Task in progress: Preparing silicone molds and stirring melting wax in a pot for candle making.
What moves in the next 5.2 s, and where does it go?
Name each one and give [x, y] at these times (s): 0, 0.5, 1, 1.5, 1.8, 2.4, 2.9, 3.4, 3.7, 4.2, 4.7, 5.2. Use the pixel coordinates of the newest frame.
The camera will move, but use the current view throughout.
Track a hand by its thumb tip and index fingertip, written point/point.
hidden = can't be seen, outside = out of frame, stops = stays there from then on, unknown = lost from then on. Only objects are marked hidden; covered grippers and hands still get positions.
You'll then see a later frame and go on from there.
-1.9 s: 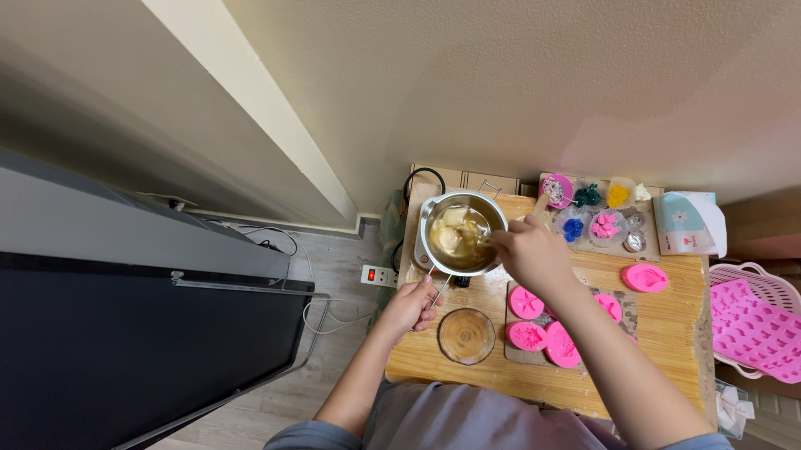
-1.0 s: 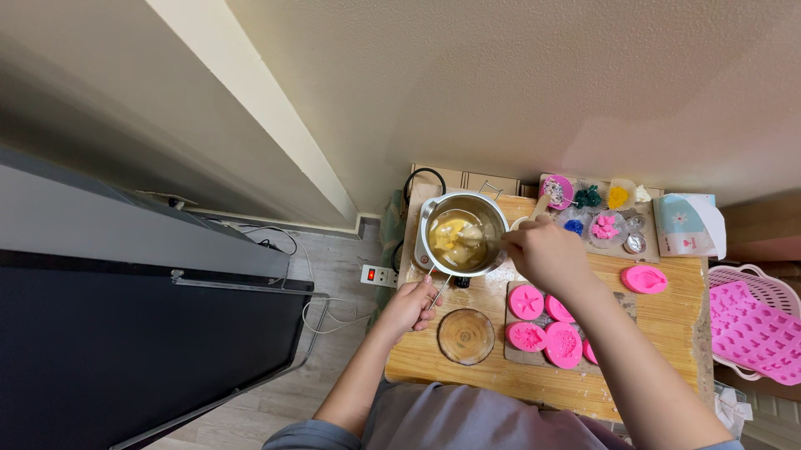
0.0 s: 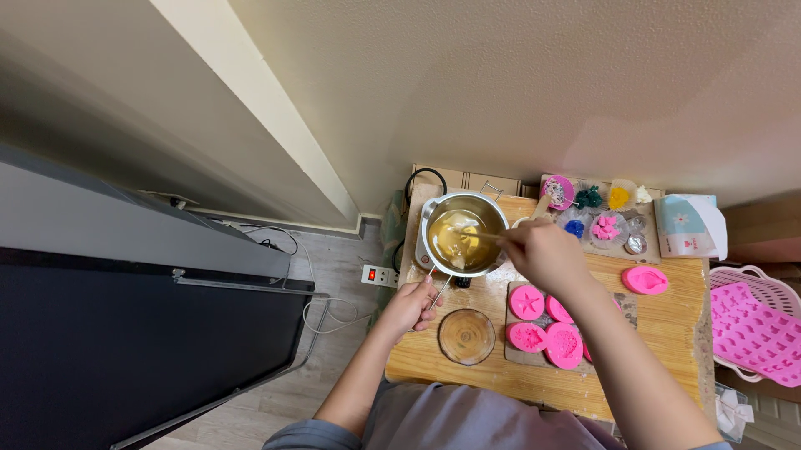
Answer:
flat wooden stirring stick: [487, 236] [489, 232] [481, 233] [484, 246] [492, 237] [491, 240] [484, 242] [489, 249] [488, 229] [490, 228] [479, 256] [486, 230]
right hand: [500, 245]/[504, 244] [503, 243]/[505, 240] [496, 244]/[500, 241] [499, 253]/[502, 249] [503, 245]/[506, 243] [501, 247]/[503, 244] [495, 245]/[498, 244] [505, 252]/[506, 249] [496, 239]/[496, 235] [501, 240]/[501, 238] [487, 254]/[492, 254] [497, 235]/[501, 232]

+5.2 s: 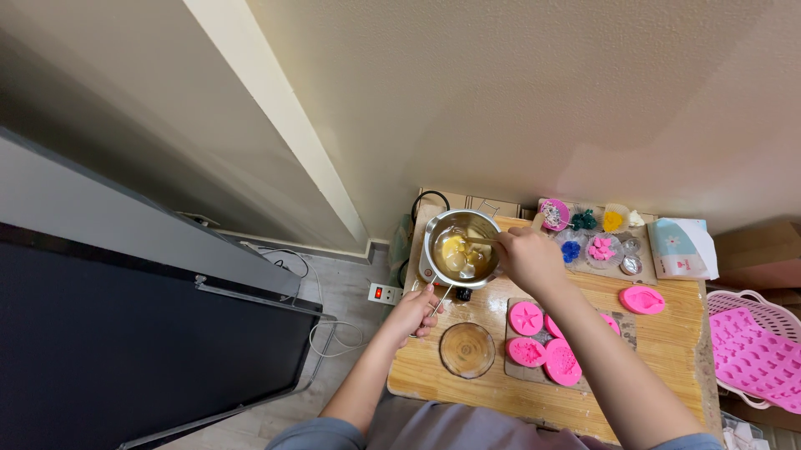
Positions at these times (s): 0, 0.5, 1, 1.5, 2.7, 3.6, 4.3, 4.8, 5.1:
flat wooden stirring stick: [486, 241] [492, 234] [491, 245] [479, 240] [487, 249] [478, 266] [476, 259] [482, 270] [482, 234]
right hand: [497, 247]/[500, 244] [500, 243]/[503, 241] [503, 252]/[505, 250] [489, 247]/[491, 243] [498, 254]/[502, 257] [487, 267]/[491, 266] [487, 264]/[490, 261] [497, 269]/[500, 269] [495, 243]/[499, 241]

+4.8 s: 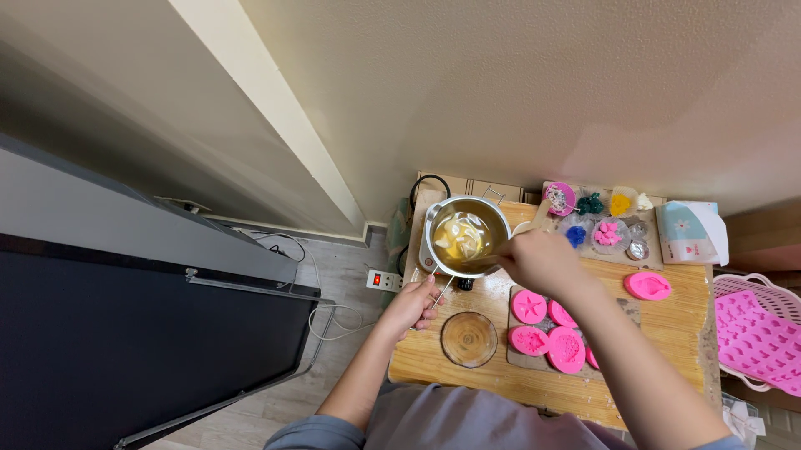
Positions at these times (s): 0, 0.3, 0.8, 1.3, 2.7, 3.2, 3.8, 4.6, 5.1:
flat wooden stirring stick: [486, 260] [486, 223] [478, 245] [481, 250] [484, 254] [491, 235] [484, 236] [495, 229] [491, 227]
right hand: [501, 260]/[504, 259] [499, 232]/[503, 230] [486, 250]/[488, 247] [496, 254]/[498, 255] [499, 259]/[503, 260] [507, 243]/[510, 242] [494, 243]/[499, 241] [511, 235]/[518, 238] [505, 237]/[508, 237]

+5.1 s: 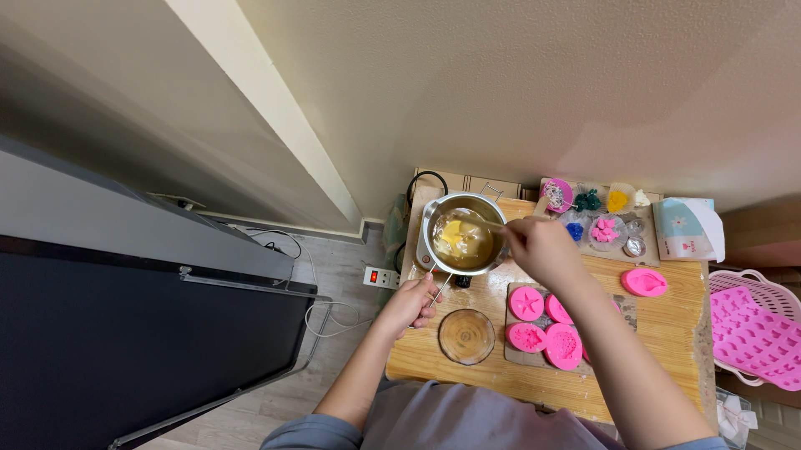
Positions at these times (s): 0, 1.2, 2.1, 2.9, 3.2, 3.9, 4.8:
flat wooden stirring stick: [489, 225] [479, 255] [480, 240] [493, 227] [488, 249] [488, 249] [487, 242]
right hand: [503, 234]/[506, 235] [495, 256]/[495, 255] [502, 246]/[502, 245] [514, 235]/[518, 237] [509, 256]/[509, 256] [507, 254]/[509, 254] [509, 247]/[508, 246]

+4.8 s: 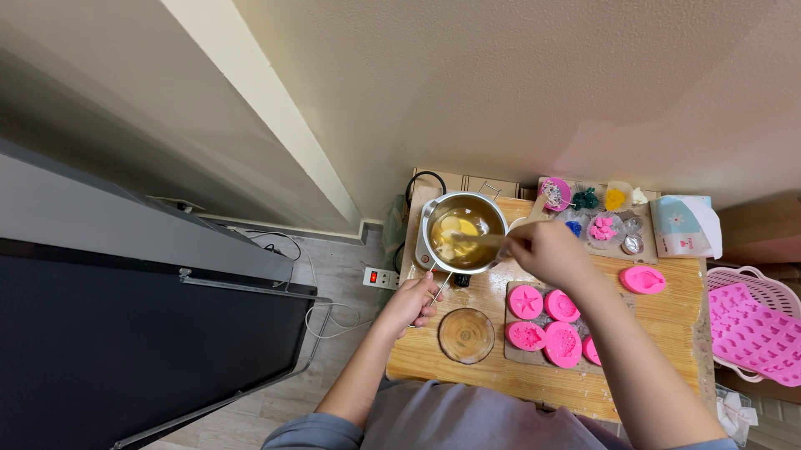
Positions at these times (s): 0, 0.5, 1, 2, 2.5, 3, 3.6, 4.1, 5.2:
flat wooden stirring stick: [486, 240] [481, 251] [484, 247] [481, 230] [477, 233] [480, 242] [480, 258] [485, 232] [479, 240]
right hand: [507, 245]/[506, 245] [500, 254]/[501, 252] [503, 254]/[505, 253] [501, 240]/[506, 240] [500, 244]/[502, 242] [503, 250]/[505, 248] [501, 263]/[502, 260] [498, 244]/[504, 243] [500, 251]/[502, 249]

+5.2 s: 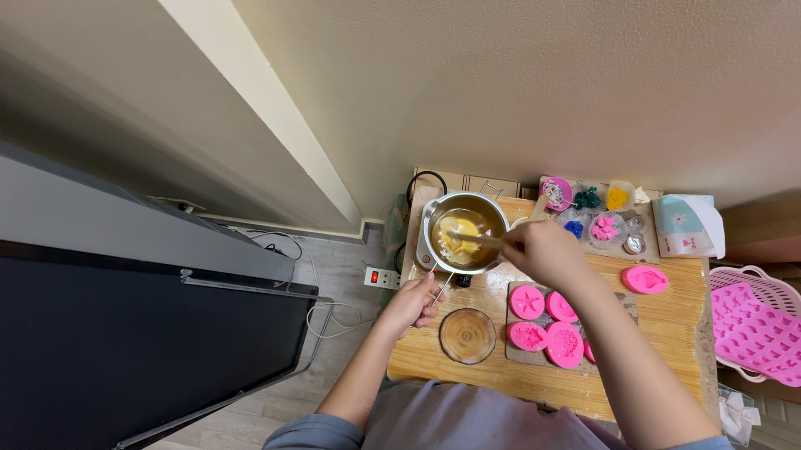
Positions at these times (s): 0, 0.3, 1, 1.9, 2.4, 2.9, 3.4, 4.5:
flat wooden stirring stick: [481, 240] [486, 230] [490, 234] [482, 258] [491, 235] [480, 231] [480, 246] [488, 241]

